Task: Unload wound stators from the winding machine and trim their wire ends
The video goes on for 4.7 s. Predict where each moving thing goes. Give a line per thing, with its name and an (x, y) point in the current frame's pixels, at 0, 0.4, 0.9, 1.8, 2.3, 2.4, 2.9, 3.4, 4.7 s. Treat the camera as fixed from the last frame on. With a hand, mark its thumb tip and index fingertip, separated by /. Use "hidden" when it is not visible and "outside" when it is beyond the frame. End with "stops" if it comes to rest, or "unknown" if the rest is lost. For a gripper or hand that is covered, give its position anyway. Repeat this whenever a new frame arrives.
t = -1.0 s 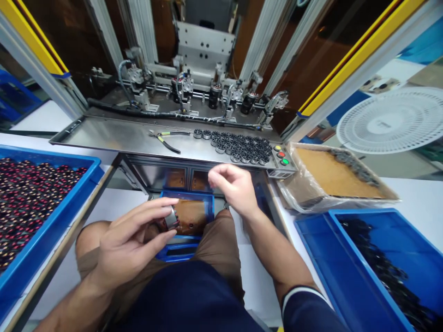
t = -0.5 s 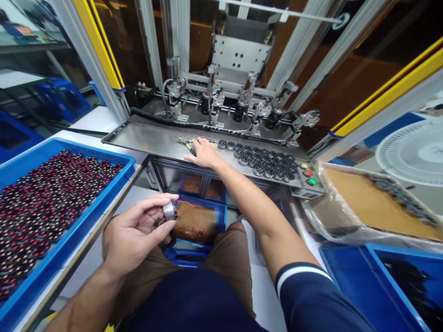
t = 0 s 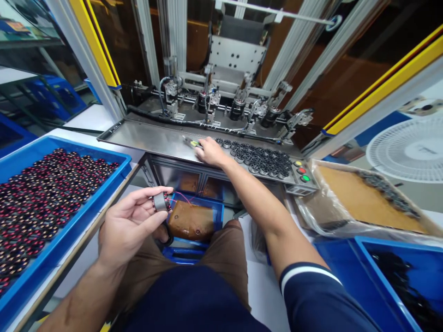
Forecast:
wound stator with silver core: (161, 202) (175, 200) (191, 204) (188, 211) (189, 214) (190, 215) (194, 219) (192, 213) (181, 216)
green and black wire cutters: (196, 145) (210, 227) (210, 235) (209, 239) (211, 236) (211, 237) (218, 226) (228, 246) (220, 213)
left hand: (166, 211)/(162, 189) (180, 211)/(177, 188) (194, 214)/(194, 192) (185, 217)/(188, 206) (186, 221)/(189, 211) (186, 222)/(190, 212) (190, 230)/(197, 218) (186, 222)/(197, 208) (177, 228)/(172, 207)
right hand: (197, 147)/(197, 145) (203, 242)/(204, 215) (204, 249)/(204, 215) (208, 252)/(202, 218) (210, 250)/(205, 215) (210, 250)/(204, 215) (216, 240)/(212, 209) (229, 271)/(217, 228) (219, 231)/(210, 201)

